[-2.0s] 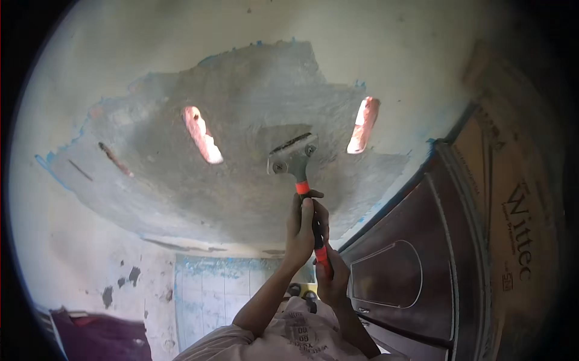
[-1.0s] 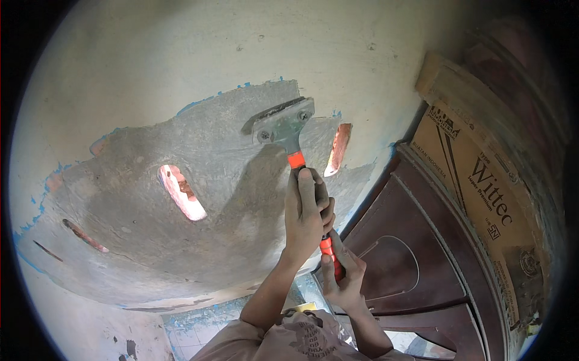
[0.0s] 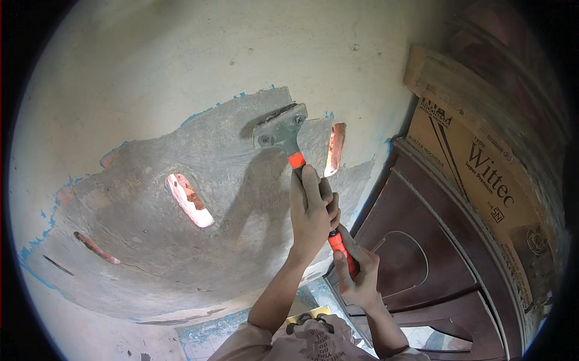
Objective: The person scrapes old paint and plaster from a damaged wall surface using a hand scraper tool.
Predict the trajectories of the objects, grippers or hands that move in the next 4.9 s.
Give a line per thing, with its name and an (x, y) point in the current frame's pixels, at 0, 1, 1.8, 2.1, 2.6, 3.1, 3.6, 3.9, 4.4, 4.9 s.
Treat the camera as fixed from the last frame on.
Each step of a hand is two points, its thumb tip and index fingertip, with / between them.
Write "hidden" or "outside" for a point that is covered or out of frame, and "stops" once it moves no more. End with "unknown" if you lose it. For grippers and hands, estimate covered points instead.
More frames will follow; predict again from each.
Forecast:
hand scraper with orange and black handle: (297, 162) (294, 152) (296, 160) (298, 163) (298, 158) (299, 157) (302, 153) (302, 148) (298, 133) (296, 137)
left hand: (309, 165)/(318, 182) (305, 160)/(315, 179) (307, 157)/(318, 174) (308, 162)/(319, 178) (311, 161)/(323, 178) (310, 165)/(321, 184) (312, 156)/(323, 173) (314, 150)/(325, 169) (310, 135)/(321, 152) (307, 138)/(320, 156)
right hand: (336, 252)/(336, 240) (339, 246)/(340, 238) (342, 249)/(343, 234) (342, 251)/(343, 236) (346, 250)/(347, 244) (341, 252)/(342, 236) (342, 244)/(344, 221) (343, 239)/(343, 225) (342, 230)/(343, 206) (341, 233)/(343, 209)

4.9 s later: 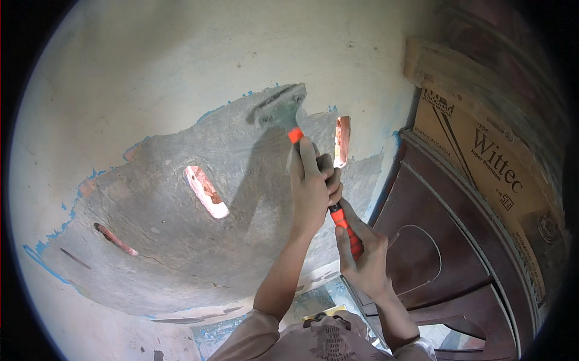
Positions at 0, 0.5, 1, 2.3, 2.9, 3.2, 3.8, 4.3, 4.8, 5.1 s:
hand scraper with orange and black handle: (296, 137) (295, 145) (281, 131) (306, 166) (307, 161) (302, 158) (301, 159) (299, 159) (293, 145) (293, 144)
left hand: (307, 137)/(320, 156) (303, 145)/(318, 162) (289, 132)/(300, 156) (313, 183)/(332, 182) (315, 173)/(329, 186) (313, 169)/(326, 185) (309, 168)/(324, 183) (310, 167)/(322, 185) (301, 156)/(317, 175) (303, 156)/(317, 177)
right hand: (340, 233)/(343, 209) (335, 238)/(337, 219) (301, 242)/(307, 209) (340, 248)/(343, 221) (340, 243)/(343, 222) (338, 237)/(340, 216) (339, 238)/(342, 214) (336, 240)/(340, 217) (331, 237)/(334, 212) (329, 236)/(334, 212)

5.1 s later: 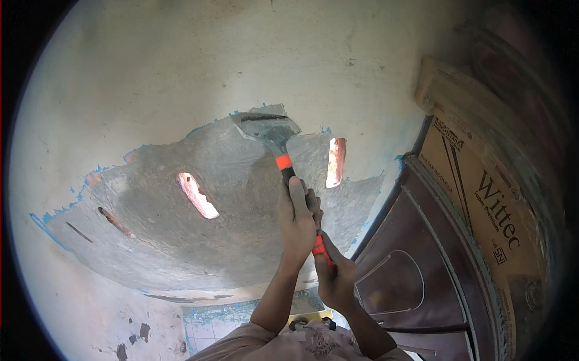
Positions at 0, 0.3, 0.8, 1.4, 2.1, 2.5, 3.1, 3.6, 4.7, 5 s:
hand scraper with orange and black handle: (284, 164) (290, 169) (286, 165) (287, 163) (285, 157) (286, 156) (287, 152) (289, 164) (284, 150) (285, 152)
left hand: (294, 179)/(307, 199) (297, 182)/(308, 201) (293, 178)/(307, 199) (294, 178)/(306, 201) (293, 171)/(308, 195) (298, 169)/(311, 193) (298, 166)/(309, 191) (299, 173)/(311, 197) (294, 164)/(306, 185) (292, 161)/(306, 191)
right hand: (317, 257)/(323, 233) (318, 254)/(323, 230) (314, 258)/(322, 233) (318, 256)/(323, 233) (320, 255)/(326, 230) (322, 254)/(327, 229) (327, 251)/(330, 225) (322, 257)/(328, 233) (322, 251)/(328, 224) (323, 252)/(329, 223)

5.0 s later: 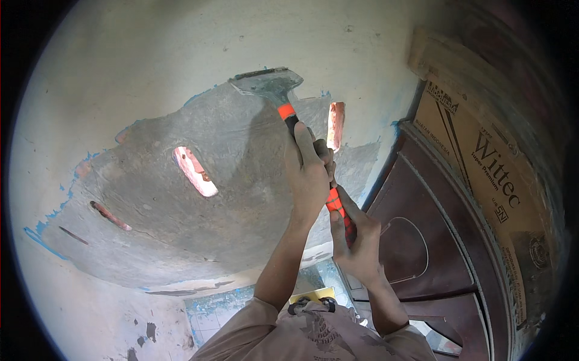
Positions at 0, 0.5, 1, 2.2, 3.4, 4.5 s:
hand scraper with orange and black handle: (287, 114) (293, 146) (299, 144) (296, 137) (294, 130) (293, 136)
left hand: (295, 122)/(311, 152) (305, 160)/(314, 156) (314, 158)/(319, 150) (308, 148)/(317, 151) (303, 144)/(311, 148) (306, 149)/(313, 152)
right hand: (333, 215)/(337, 184) (328, 230)/(333, 209) (338, 225)/(340, 201) (332, 220)/(336, 197) (328, 221)/(332, 195) (326, 228)/(330, 201)

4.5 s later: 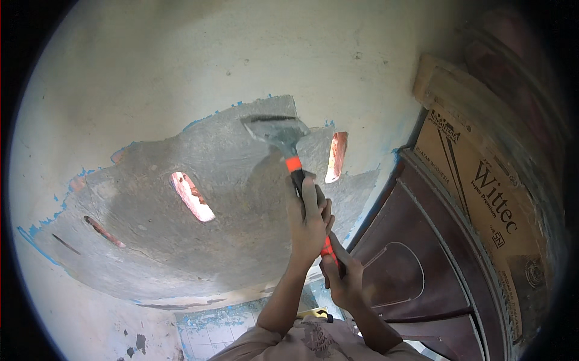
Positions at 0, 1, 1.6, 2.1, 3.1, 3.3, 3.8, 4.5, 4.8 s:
hand scraper with orange and black handle: (294, 166) (291, 169) (287, 146) (290, 163) (290, 156) (288, 154) (289, 149) (291, 156) (290, 152)
left hand: (308, 181)/(314, 183) (306, 181)/(310, 181) (305, 159)/(306, 161) (309, 174)/(311, 174) (306, 164)/(306, 166) (306, 167)/(303, 168) (308, 161)/(309, 165) (307, 166)/(307, 169) (307, 164)/(312, 172)
right hand: (324, 259)/(329, 231) (325, 258)/(328, 231) (326, 243)/(326, 216) (323, 255)/(328, 228) (329, 250)/(332, 222) stops

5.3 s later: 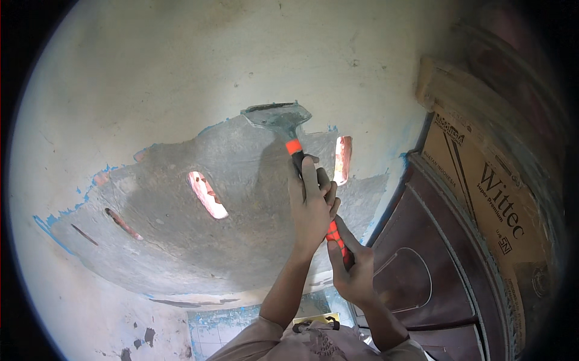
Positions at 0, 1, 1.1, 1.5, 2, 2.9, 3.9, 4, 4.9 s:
hand scraper with orange and black handle: (294, 149) (303, 223) (302, 229) (297, 220) (305, 191) (303, 188) stops
left hand: (307, 159)/(316, 165) (309, 234)/(314, 230) (313, 240)/(313, 237) (312, 235)/(316, 230) (315, 209)/(321, 203) (313, 204)/(322, 203) (314, 201)/(324, 199) stops
right hand: (332, 243)/(335, 215) (330, 288)/(328, 270) (330, 292)/(326, 275) (330, 283)/(331, 264) (332, 260)/(336, 238) (331, 264)/(335, 243) (334, 261)/(337, 239) stops

